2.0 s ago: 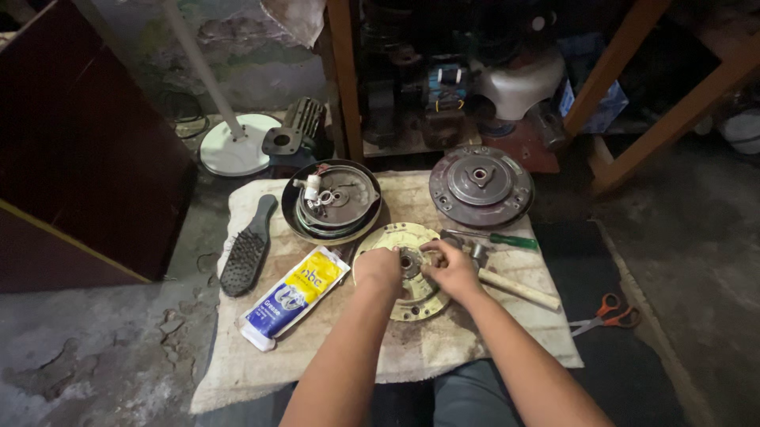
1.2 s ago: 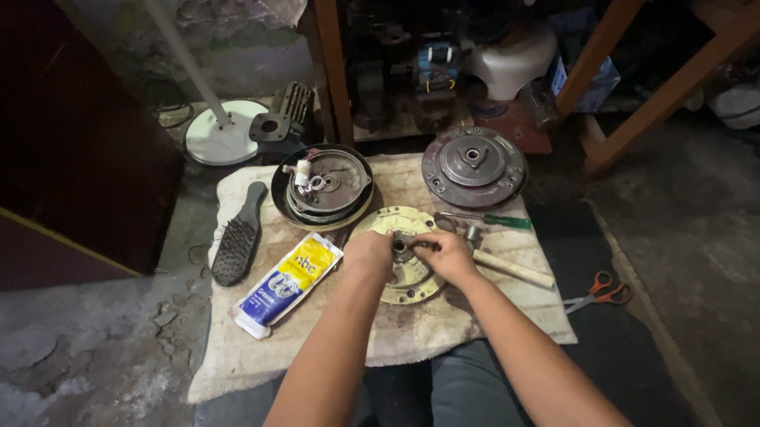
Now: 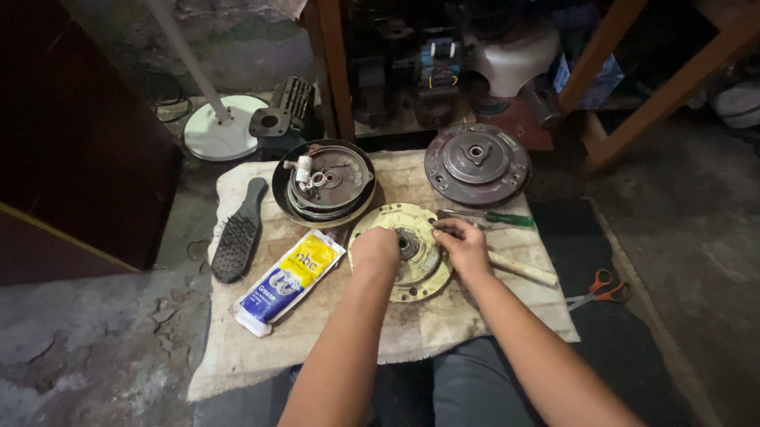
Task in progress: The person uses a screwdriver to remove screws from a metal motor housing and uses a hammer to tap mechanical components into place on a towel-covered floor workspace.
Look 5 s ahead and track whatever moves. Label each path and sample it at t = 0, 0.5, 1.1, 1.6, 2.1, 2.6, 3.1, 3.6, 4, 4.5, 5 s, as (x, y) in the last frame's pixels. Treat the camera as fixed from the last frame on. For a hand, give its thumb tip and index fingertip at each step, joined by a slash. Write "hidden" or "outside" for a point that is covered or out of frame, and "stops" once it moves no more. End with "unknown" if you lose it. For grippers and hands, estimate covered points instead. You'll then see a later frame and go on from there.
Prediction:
green-handled screwdriver: (492, 217) (492, 217) (492, 217) (488, 220) (479, 212) (421, 197) (412, 192) (409, 191) (407, 194) (405, 196) (380, 182)
left hand: (387, 250)/(387, 248) (386, 257)/(387, 251) (393, 229)/(388, 249) (386, 249)/(389, 246) (388, 238)/(388, 243) (391, 232)/(389, 248) (388, 236)/(389, 244) (388, 234)/(388, 246) (389, 230)/(386, 244) (387, 233)/(389, 249) (390, 250)/(387, 249)
right hand: (436, 235)/(434, 227) (472, 221)/(476, 218) (490, 221)/(490, 219) (517, 227)/(519, 212) (497, 222)/(501, 206) (412, 187)/(424, 171) (406, 170)/(419, 164) (403, 176)/(415, 162) (399, 184)/(409, 168) (399, 183)/(408, 167) (373, 183)/(373, 173)

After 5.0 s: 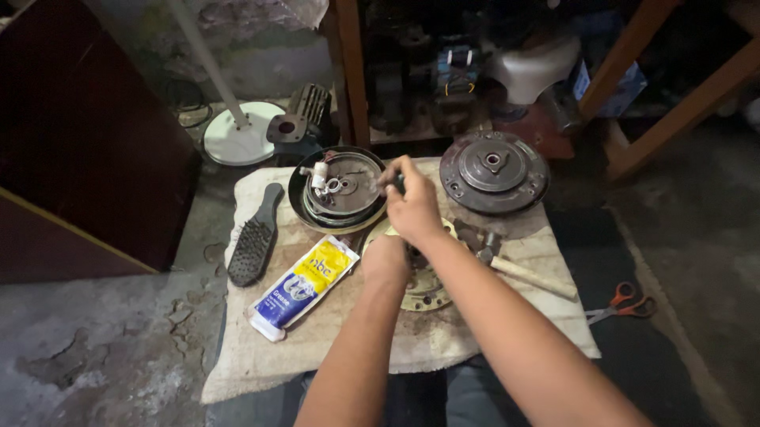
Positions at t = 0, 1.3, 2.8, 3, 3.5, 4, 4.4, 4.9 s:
green-handled screwdriver: (399, 187) (415, 206) (420, 223) (421, 224) (421, 221) (422, 222) (421, 226) (414, 236)
left hand: (404, 256)/(401, 254) (406, 236)/(399, 252) (404, 237)/(400, 251) (403, 240)/(400, 250) (403, 238)/(399, 250) (400, 251)/(401, 252) (401, 240)/(405, 257) (406, 248)/(409, 255)
right hand: (389, 188)/(391, 178) (407, 149)/(416, 178) (417, 217)/(427, 200) (430, 222)/(432, 205) (431, 217)/(432, 204) (432, 222)/(431, 209) (434, 214)/(432, 202) (412, 228)/(418, 214)

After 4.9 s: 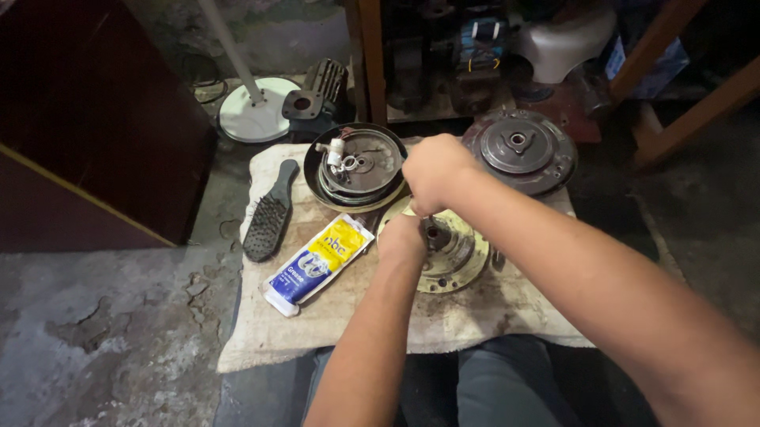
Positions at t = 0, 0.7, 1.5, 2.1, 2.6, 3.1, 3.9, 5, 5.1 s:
green-handled screwdriver: (429, 215) (433, 206) (430, 208) (431, 212) (431, 214) (450, 215) (479, 216) stops
left hand: (419, 228)/(421, 234) (414, 234)/(416, 236) (415, 221)/(412, 229) (417, 253)/(417, 242) (416, 238)/(416, 235) (414, 232)/(416, 235) (418, 225)/(416, 229) (417, 269)/(412, 244) (412, 251)/(403, 240)
right hand: (427, 207)/(433, 192) (444, 191)/(442, 182) (439, 191)/(429, 190) (443, 194)/(432, 188) (443, 202)/(433, 192) (470, 193)/(480, 181) (425, 216)/(432, 209) stops

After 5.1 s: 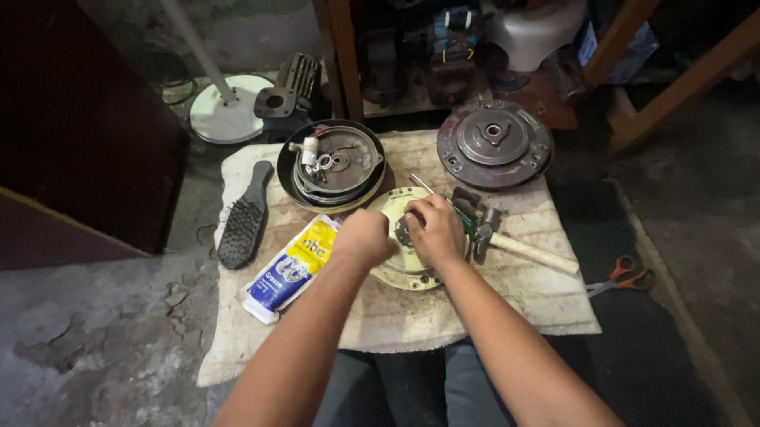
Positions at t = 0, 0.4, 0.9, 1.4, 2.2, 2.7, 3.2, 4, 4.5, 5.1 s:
left hand: (394, 250)/(384, 240) (404, 282)/(395, 246) (400, 281)/(395, 246) (399, 276)/(396, 245) (414, 277)/(400, 247) (415, 275)/(384, 217) (412, 275)/(387, 214) (412, 273)/(389, 222) (410, 266)/(393, 219) (406, 261)/(392, 221)

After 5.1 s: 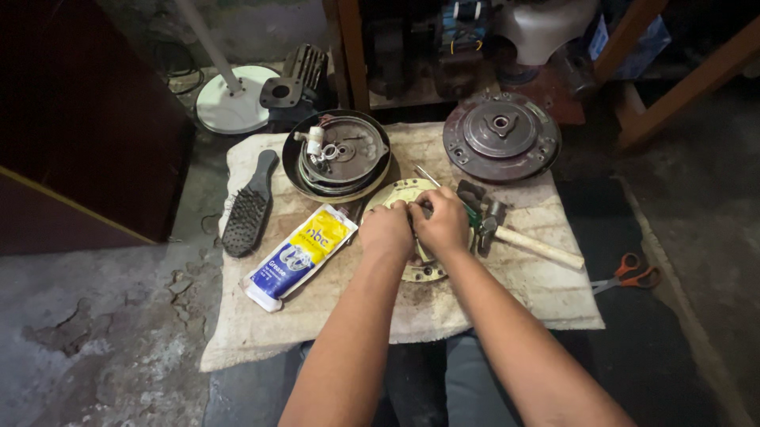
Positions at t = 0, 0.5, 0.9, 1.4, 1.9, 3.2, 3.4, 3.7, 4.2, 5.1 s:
green-handled screwdriver: (467, 208) (467, 208) (467, 208) (467, 208) (467, 208) (438, 173) (420, 195) (418, 199) (418, 202) (402, 186)
left hand: (411, 254)/(398, 213) (415, 264)/(398, 213) (412, 259)/(400, 213) (415, 266)/(398, 215) (411, 264)/(398, 214) (417, 269)/(385, 210) (416, 269)/(385, 210) stops
right hand: (412, 205)/(419, 202) (413, 209)/(416, 201) (411, 208)/(417, 202) (426, 200)/(424, 196) (513, 202)/(518, 193) (446, 154)/(451, 151) (417, 179)/(427, 172) (412, 186)/(426, 177) (412, 188)/(428, 179) (384, 169)/(400, 181)

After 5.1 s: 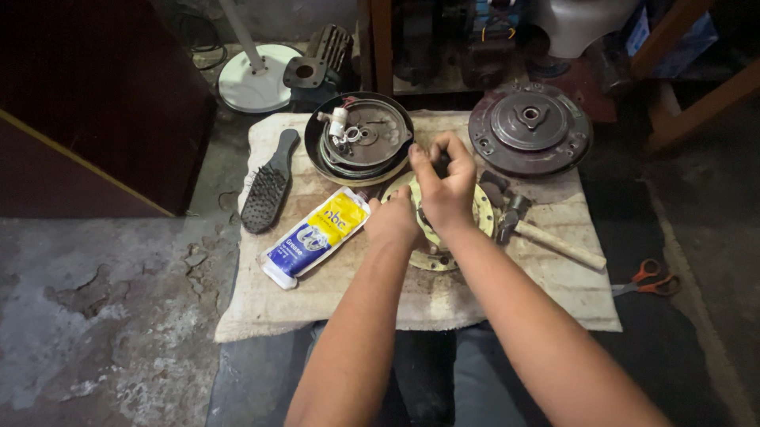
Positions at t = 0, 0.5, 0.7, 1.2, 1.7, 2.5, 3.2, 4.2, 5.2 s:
green-handled screwdriver: (441, 166) hidden hidden hidden hidden hidden (446, 193) stops
right hand: (413, 151)/(429, 164) (456, 131)/(438, 144) (463, 132)/(452, 155) (481, 132)/(465, 153) (458, 137)/(452, 159) (447, 131)/(442, 153) (472, 143)/(466, 169) (473, 141)/(459, 161) (478, 147)/(462, 170)

